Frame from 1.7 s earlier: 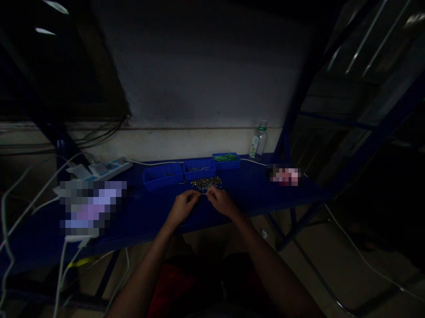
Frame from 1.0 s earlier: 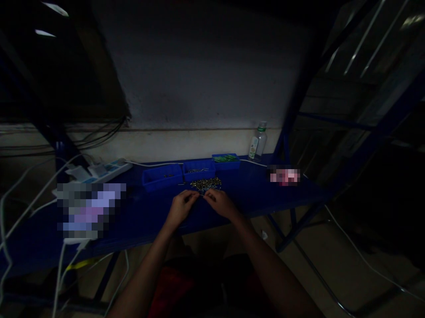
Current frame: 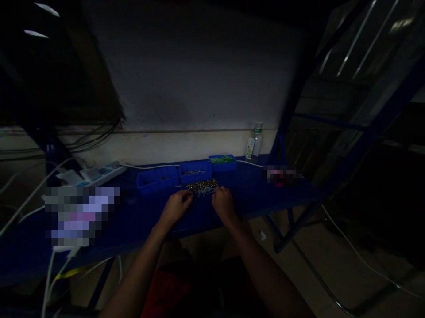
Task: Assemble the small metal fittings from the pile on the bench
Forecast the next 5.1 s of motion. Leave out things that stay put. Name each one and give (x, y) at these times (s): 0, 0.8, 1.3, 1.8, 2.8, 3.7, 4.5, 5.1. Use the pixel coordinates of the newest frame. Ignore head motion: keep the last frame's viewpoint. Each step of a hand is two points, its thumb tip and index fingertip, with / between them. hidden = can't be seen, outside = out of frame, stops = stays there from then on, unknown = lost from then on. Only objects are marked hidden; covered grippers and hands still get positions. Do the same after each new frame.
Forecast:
small metal fitting: hidden (204, 193) (197, 202) stops
left hand: (192, 196)/(194, 193) (194, 206)/(199, 204) (195, 204)/(198, 205) (192, 204)/(196, 204) (192, 202)/(193, 202) (194, 203)/(196, 202) (195, 203)/(196, 202) (191, 203)/(191, 203)
right hand: (216, 194)/(214, 193) (205, 196)/(204, 196) (199, 203)/(197, 204) (200, 202)/(199, 203) (199, 204)/(197, 201) (201, 201)/(200, 202) stops

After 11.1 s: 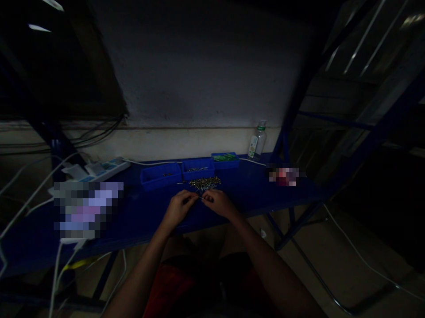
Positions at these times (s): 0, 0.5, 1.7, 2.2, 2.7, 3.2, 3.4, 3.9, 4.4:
left hand: (197, 198)/(199, 198) (195, 190)/(197, 191) (181, 184)/(181, 186) (198, 196)/(201, 196) stops

